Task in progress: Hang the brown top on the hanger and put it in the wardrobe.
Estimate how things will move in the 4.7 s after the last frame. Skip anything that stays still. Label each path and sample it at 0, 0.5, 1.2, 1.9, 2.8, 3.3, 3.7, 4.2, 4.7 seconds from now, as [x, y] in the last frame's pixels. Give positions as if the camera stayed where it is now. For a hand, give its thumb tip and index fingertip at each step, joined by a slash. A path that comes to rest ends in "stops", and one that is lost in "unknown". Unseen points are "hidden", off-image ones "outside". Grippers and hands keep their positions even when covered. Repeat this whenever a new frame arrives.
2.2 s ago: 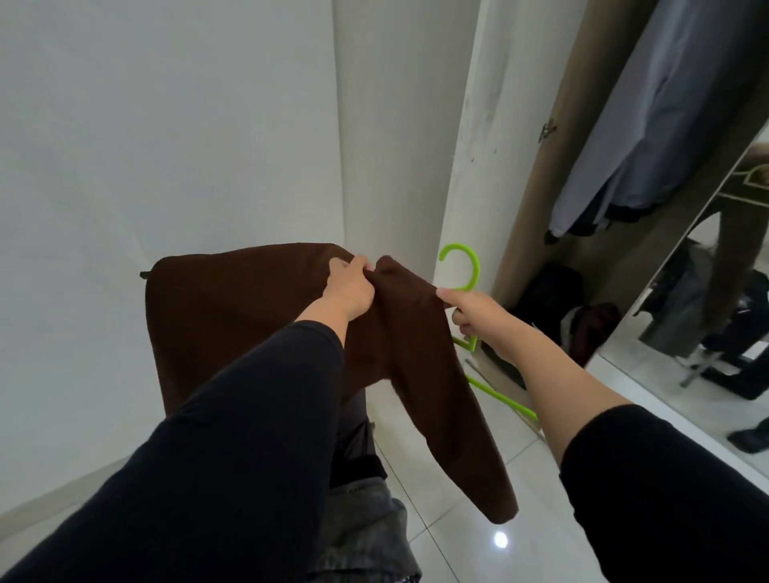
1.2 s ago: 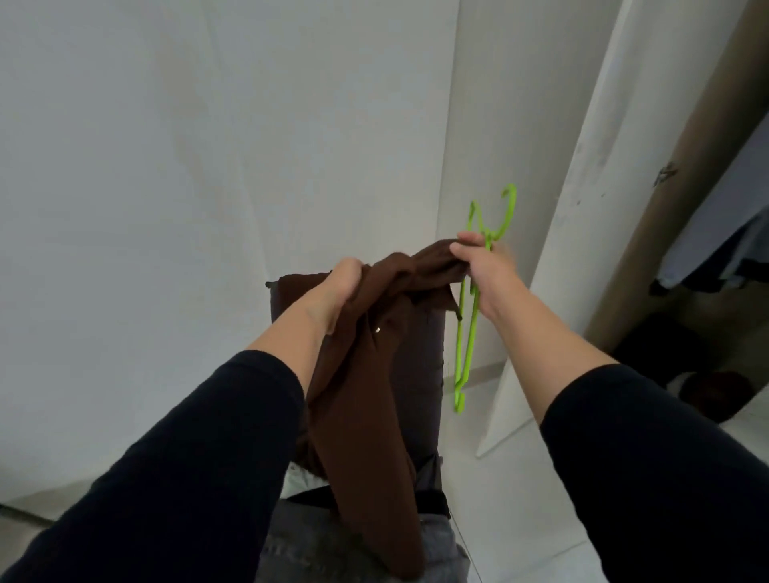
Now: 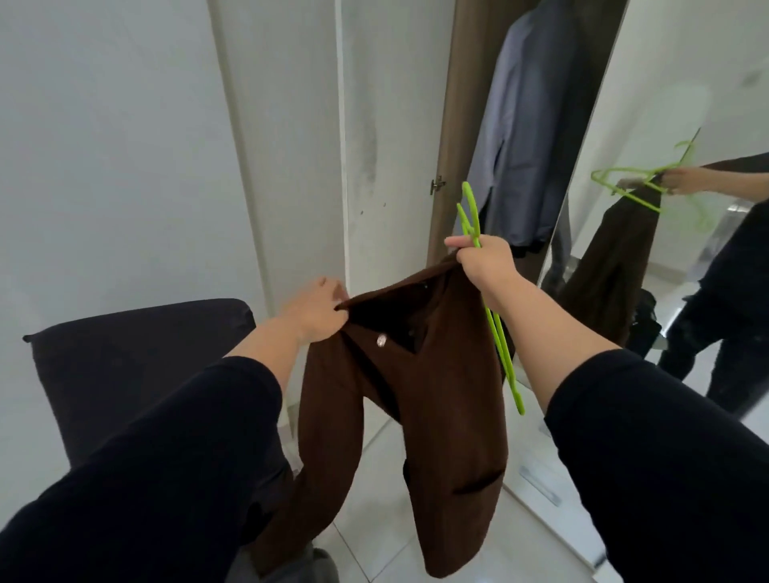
brown long-sleeved top: [427, 391] [399, 414] [376, 411] [405, 402] [412, 405] [393, 398] [396, 400] [436, 405] [437, 379]
green plastic hanger: [487, 288] [507, 315] [513, 319] [502, 316] [468, 279] [467, 275] [463, 270] [431, 278] [411, 269]
left hand: [347, 310]/[347, 296] [406, 269]/[398, 290] [378, 292]/[368, 292] [434, 269]/[423, 293] [443, 250]/[424, 267] [445, 245]/[417, 258] [442, 240]/[414, 254] [404, 252]/[405, 255] [375, 257]/[387, 251]
right hand: [464, 254]/[442, 240] [505, 254]/[489, 301] [515, 275]/[534, 306] [506, 271]/[523, 299] [489, 294]/[507, 303] [462, 328]/[479, 322] [461, 339]/[464, 349] [534, 319]/[529, 305] [534, 276]/[530, 273]

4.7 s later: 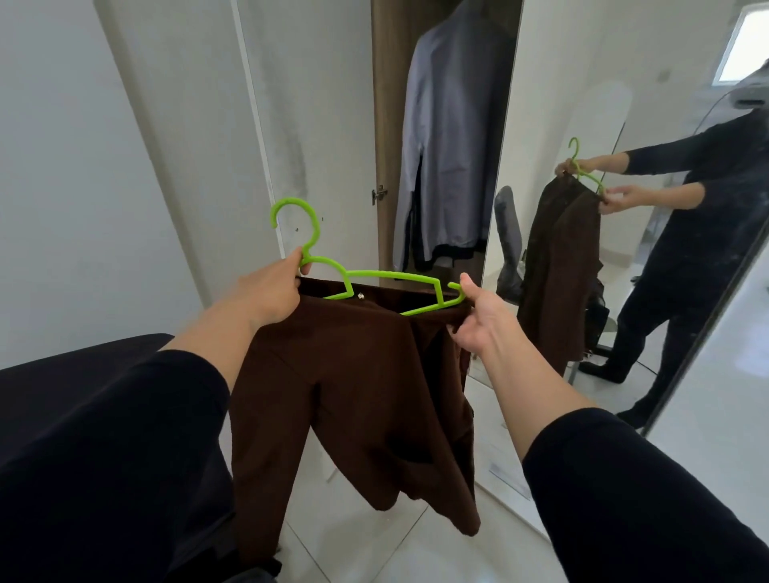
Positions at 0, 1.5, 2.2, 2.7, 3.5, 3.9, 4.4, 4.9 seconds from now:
brown long-sleeved top: [367, 397] [473, 374] [441, 281] [433, 202] [446, 129] [465, 109] [464, 121] [465, 141]
green plastic hanger: [330, 286] [454, 237] [436, 178] [458, 118] [470, 48] [494, 1] [490, 24] [501, 14]
light grey jacket: [451, 144] [451, 144] [451, 144] [451, 144] [451, 144] [431, 116] [441, 122] [422, 131]
left hand: [292, 278]/[305, 271] [421, 227]/[401, 229] [412, 170]/[402, 177] [444, 116]/[440, 112] [435, 58]/[433, 33] [446, 47]/[452, 27] [446, 50]/[454, 24] [445, 93]/[432, 61]
right hand: [454, 282]/[450, 278] [494, 214]/[492, 218] [487, 164]/[497, 165] [493, 100]/[512, 98] [495, 20]/[499, 20] outside [510, 22]/[515, 21] [471, 92]/[476, 76]

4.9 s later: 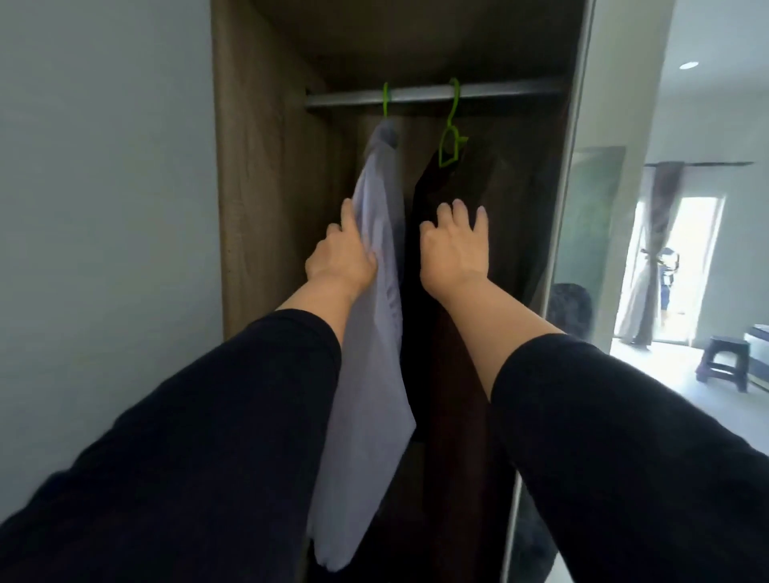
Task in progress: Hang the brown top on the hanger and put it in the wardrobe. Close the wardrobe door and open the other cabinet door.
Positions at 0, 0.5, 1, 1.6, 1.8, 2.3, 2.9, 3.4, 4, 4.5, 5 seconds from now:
white wardrobe door: [108, 240] [108, 240] [10, 404] [28, 516] [86, 559] [325, 415] [357, 364] outside stops
left hand: [374, 247]/[346, 193] [97, 409]/[92, 322] unknown
right hand: [430, 252]/[430, 226] [337, 396]/[314, 356] unknown

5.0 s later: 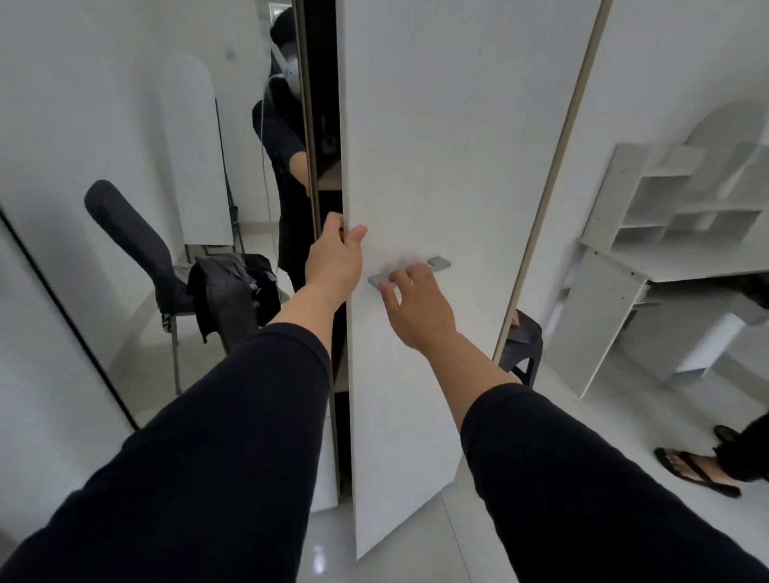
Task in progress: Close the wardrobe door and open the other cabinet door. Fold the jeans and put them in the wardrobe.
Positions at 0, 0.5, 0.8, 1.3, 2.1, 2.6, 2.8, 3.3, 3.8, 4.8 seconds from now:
white wardrobe door: [445, 240] [599, 298] [768, 299] outside outside hidden hidden hidden hidden hidden
left hand: [359, 223]/[351, 236] [569, 295]/[538, 292] [750, 322]/[715, 323] outside unknown
right hand: [387, 281]/[389, 280] [563, 390]/[540, 326] [684, 403]/[655, 324] outside/[733, 336] outside unknown

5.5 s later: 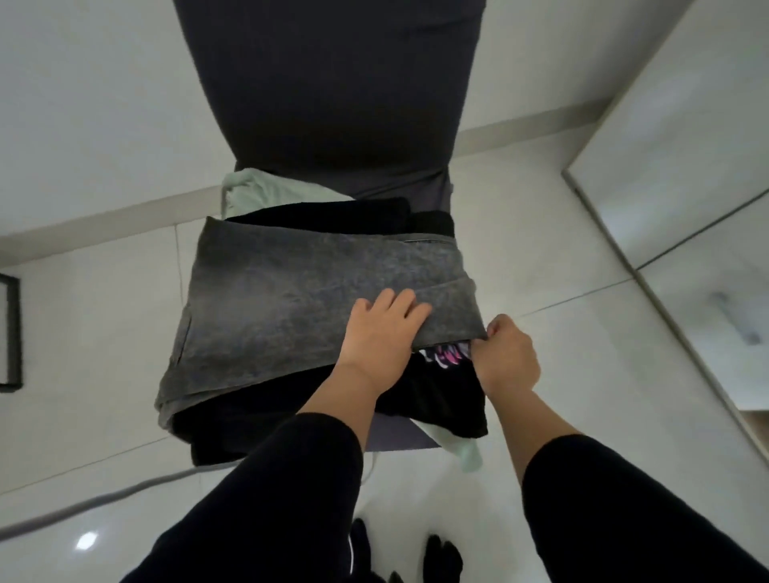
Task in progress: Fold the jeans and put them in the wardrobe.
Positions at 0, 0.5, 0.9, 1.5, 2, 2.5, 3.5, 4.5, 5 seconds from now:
grey denim jeans: [324, 307] [353, 308] [359, 294] [370, 272] [380, 262] [363, 276] [273, 296] [236, 309] [272, 307]
left hand: [409, 335]/[427, 299] [471, 330]/[477, 321] [509, 300]/[524, 287] [484, 250]/[476, 243] [457, 219]/[456, 226] [451, 239]/[441, 230] [169, 210]/[239, 201] [171, 357]/[93, 361] [261, 345]/[235, 311]
right hand: [486, 342]/[491, 343] [512, 324]/[503, 307] [522, 306]/[515, 296] [554, 324]/[510, 309] [530, 303]/[526, 314] [529, 319]/[520, 317] [203, 209]/[212, 165] [264, 313]/[256, 280] [334, 276]/[356, 283]

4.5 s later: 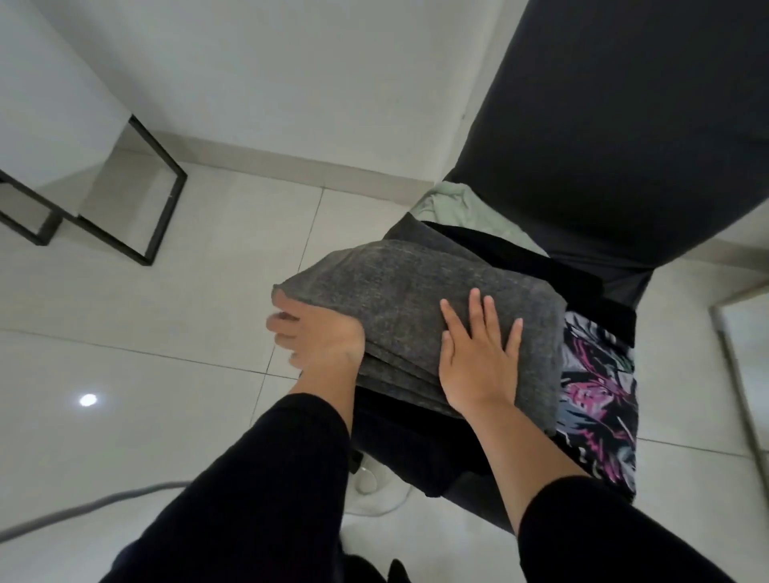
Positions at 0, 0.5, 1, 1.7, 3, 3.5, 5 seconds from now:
grey denim jeans: [421, 313] [455, 328] [463, 295] [637, 314] [517, 366] [517, 392] [546, 399]
left hand: [341, 325]/[279, 296] [428, 358]/[415, 313] [347, 340]/[366, 291] [524, 370]/[565, 290] [370, 379]/[383, 369] [408, 460]/[423, 435] [464, 331]/[442, 317]
right hand: [447, 330]/[447, 294] [537, 331]/[535, 342] [562, 267]/[557, 265] outside [462, 415]/[444, 357] [512, 475]/[483, 415] [592, 449]/[624, 402]

